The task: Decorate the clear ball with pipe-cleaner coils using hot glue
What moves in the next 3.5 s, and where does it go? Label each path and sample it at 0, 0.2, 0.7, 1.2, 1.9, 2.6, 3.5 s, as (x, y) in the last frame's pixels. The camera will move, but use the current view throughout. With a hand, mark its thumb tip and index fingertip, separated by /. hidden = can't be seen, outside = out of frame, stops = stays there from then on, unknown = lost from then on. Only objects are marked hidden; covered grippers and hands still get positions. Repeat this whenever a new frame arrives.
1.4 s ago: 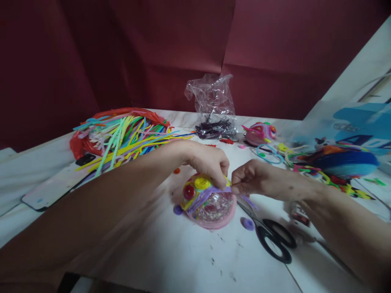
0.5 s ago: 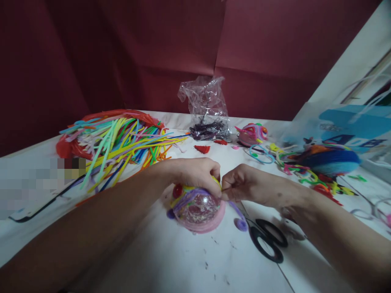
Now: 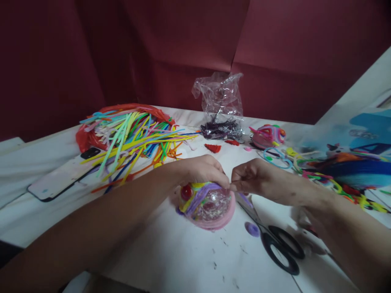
purple pipe cleaner strip: (216, 188) (216, 190) (214, 195) (215, 197) (223, 192) (222, 185) (220, 188)
left hand: (229, 189)/(226, 187) (227, 191)/(225, 186) (221, 195)/(222, 186) (221, 195)/(222, 186) (221, 193)/(222, 184) (220, 188)/(220, 180) (221, 191)/(223, 184)
right hand: (225, 191)/(241, 193) (224, 194)/(241, 195) (229, 195)/(240, 200) (228, 194)/(240, 199) (230, 192)/(248, 200) (240, 184)/(237, 195) (225, 191)/(221, 185)

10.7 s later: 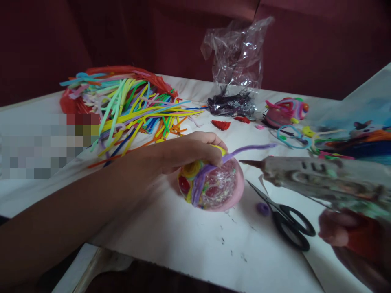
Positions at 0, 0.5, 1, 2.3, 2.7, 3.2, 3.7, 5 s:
purple pipe cleaner strip: (225, 159) (225, 158) (228, 163) (231, 166) (231, 167) (216, 178) (219, 175) (235, 161)
left hand: (221, 166)/(231, 154) (221, 166)/(230, 154) (223, 172)/(232, 158) (226, 175)/(234, 161) (226, 176)/(234, 162) (229, 173)/(232, 159) (235, 167)/(233, 158) (234, 163)/(230, 155)

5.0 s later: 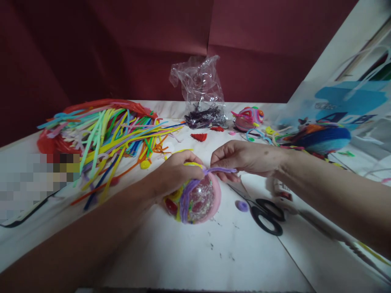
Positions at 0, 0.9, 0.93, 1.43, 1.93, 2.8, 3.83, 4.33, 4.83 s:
clear ball decorated with pink and yellow pipe cleaners: (193, 197) (193, 202) (193, 202) (194, 204) (193, 203) (187, 198) (196, 210) (201, 217) (211, 222)
purple pipe cleaner strip: (206, 173) (210, 180) (210, 179) (212, 183) (208, 182) (183, 172) (194, 194) (200, 206) (212, 204)
left hand: (205, 175)/(203, 168) (207, 180)/(209, 174) (208, 180)/(209, 174) (209, 181)/(209, 176) (208, 180)/(207, 174) (185, 168)/(184, 170) unknown
right hand: (214, 174)/(218, 177) (211, 185)/(220, 186) (211, 185)/(220, 186) (213, 187)/(224, 190) (210, 186)/(220, 187) (201, 234)/(198, 170) (203, 219)/(187, 213) (222, 217)/(205, 187) (216, 196)/(206, 159)

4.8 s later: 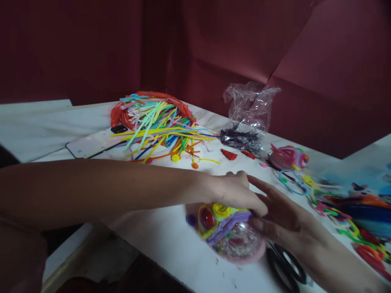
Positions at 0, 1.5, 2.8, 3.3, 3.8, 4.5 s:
clear ball decorated with pink and yellow pipe cleaners: (232, 233) (248, 238) (248, 239) stops
purple pipe cleaner strip: (238, 217) (259, 229) (259, 232) (262, 236) (264, 234) (265, 239)
left hand: (265, 218)/(250, 188) (242, 224)/(251, 204) (241, 230)/(255, 206) (237, 227)/(249, 228) (237, 226)/(249, 229) (249, 229)/(251, 214)
right hand: (251, 211)/(245, 175) (274, 233)/(263, 207) (274, 239)/(267, 210) (274, 240)/(265, 210) unknown

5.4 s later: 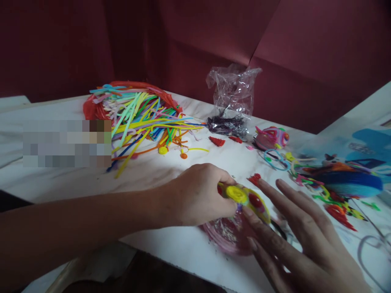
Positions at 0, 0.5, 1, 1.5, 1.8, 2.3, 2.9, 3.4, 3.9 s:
clear ball decorated with pink and yellow pipe cleaners: (235, 221) (237, 220) (242, 216) (246, 212) (248, 214) (253, 219) (259, 224) (259, 223) (258, 221)
purple pipe cleaner strip: (240, 209) (255, 216) (271, 223) (275, 219) (278, 221) (272, 224) (272, 232) (272, 229) (271, 226)
left hand: (233, 206)/(239, 204) (239, 202)/(241, 193) (246, 203)/(241, 186) (252, 201)/(244, 183) (255, 204)/(246, 186) (262, 209)/(256, 195) (285, 225)/(252, 199) (274, 213)/(253, 200) (266, 207)/(253, 199)
right hand: (261, 234)/(240, 211) (266, 237)/(245, 209) (304, 225)/(292, 229) (291, 234)/(282, 234) (312, 235)/(280, 236) (280, 227)/(282, 243) (274, 236)/(285, 250) (275, 234)/(280, 248) (280, 241)/(288, 255)

